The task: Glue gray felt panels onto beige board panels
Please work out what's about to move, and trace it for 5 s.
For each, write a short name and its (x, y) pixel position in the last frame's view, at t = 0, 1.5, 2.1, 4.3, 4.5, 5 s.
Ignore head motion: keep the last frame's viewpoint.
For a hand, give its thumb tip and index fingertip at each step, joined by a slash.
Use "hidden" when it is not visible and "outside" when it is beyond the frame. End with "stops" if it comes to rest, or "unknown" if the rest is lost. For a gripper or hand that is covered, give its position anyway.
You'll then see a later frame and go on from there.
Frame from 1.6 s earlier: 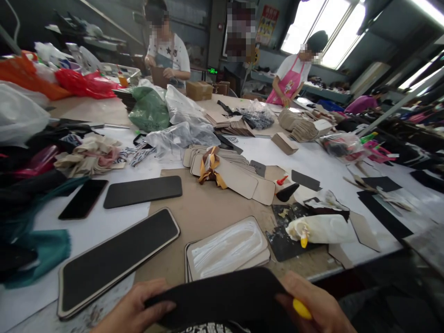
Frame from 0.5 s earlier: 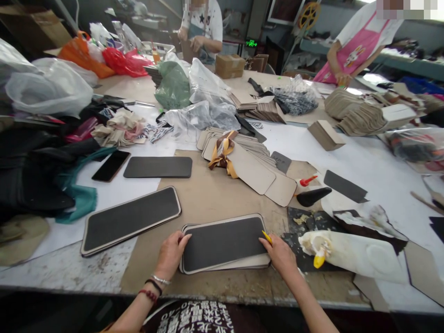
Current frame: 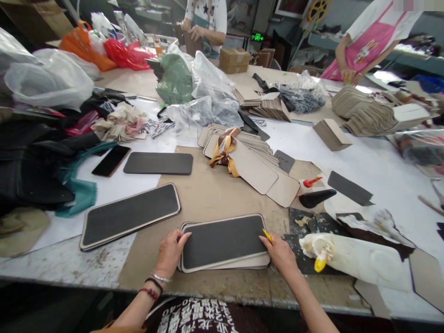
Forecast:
dark gray felt panel: (225, 242) (217, 246) (213, 247) (113, 217) (117, 213) (122, 210)
beige board panel: (225, 242) (213, 250) (211, 250) (104, 218) (110, 214) (118, 210)
yellow-handled glue brush: (268, 237) (269, 249) (268, 249) (175, 201) (176, 199) (178, 194)
left hand: (189, 233)/(183, 242) (177, 235)/(176, 237) (177, 238)/(175, 238) (62, 218)/(75, 221) (70, 216)/(78, 218) (71, 216)/(84, 220)
right hand: (262, 237)/(266, 242) (258, 249)/(260, 259) (258, 254)/(260, 258) (158, 204)/(172, 208) (162, 201)/(173, 205) (166, 198)/(176, 202)

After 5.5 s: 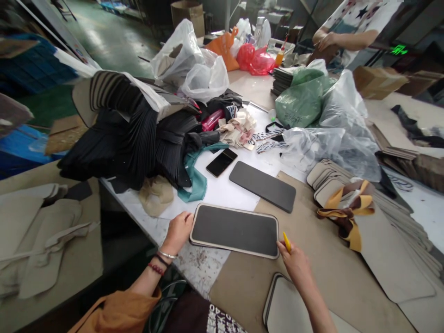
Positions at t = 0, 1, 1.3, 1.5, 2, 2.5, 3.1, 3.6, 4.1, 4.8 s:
yellow-handled glue brush: (287, 244) outside outside outside outside outside outside outside outside (350, 330)
left hand: (192, 215)/(195, 220) outside/(291, 305) (265, 316)/(290, 292) (273, 316)/(295, 290) (275, 317)/(291, 312) (288, 325)/(298, 316) (283, 325)/(288, 314) (283, 323)/(289, 313) (285, 323)/(287, 316) (289, 325)/(289, 316)
right hand: (279, 242)/(278, 245) outside outside outside outside/(353, 329) outside outside outside outside outside/(348, 326)

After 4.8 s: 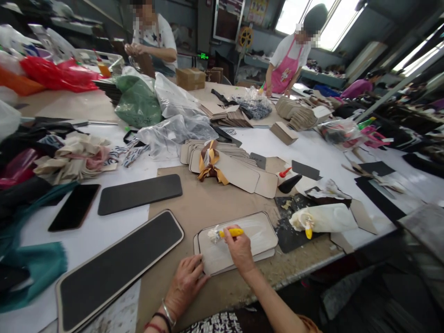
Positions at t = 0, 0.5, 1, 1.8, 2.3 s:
yellow-handled glue brush: (227, 233) (280, 224) (281, 240) (221, 248) (236, 261)
right hand: (231, 228)/(228, 231) (277, 223)/(274, 224) (275, 240)/(272, 237) (225, 244)/(223, 245) (242, 257)/(240, 257)

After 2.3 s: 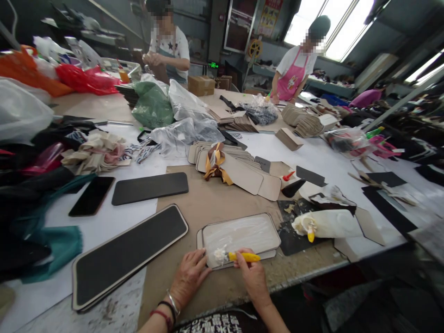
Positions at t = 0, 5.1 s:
yellow-handled glue brush: (238, 256) (274, 251)
right hand: (243, 252)/(241, 253) (262, 224)/(251, 246)

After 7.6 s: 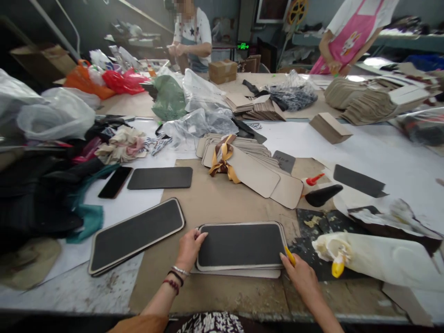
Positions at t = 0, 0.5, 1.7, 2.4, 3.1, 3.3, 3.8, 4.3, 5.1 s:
yellow-handled glue brush: (290, 256) (287, 254) (290, 247) (285, 243) (283, 242) (283, 240) (284, 243) (243, 242) (283, 243)
beige board panel: (240, 246) (240, 246) (240, 246) (233, 248) (230, 251) (230, 251) (230, 251) (226, 249) (225, 248)
dark gray felt panel: (240, 245) (238, 246) (241, 245) (233, 247) (230, 249) (230, 249) (231, 248) (226, 248) (227, 247)
left hand: (205, 233)/(199, 242) (204, 235)/(198, 243) (199, 236)/(196, 235) (195, 238)/(190, 243) (195, 241)/(190, 243) (195, 241)/(190, 243) (195, 242)/(190, 244) (194, 241)/(189, 246) (190, 236)/(188, 241)
right hand: (283, 255)/(285, 266) (282, 255)/(284, 264) (286, 247)/(286, 252) (282, 244)/(281, 249) (277, 246)/(278, 248) (276, 245)/(278, 248) (276, 245)/(278, 249) (238, 236)/(231, 223) (279, 246)/(281, 250)

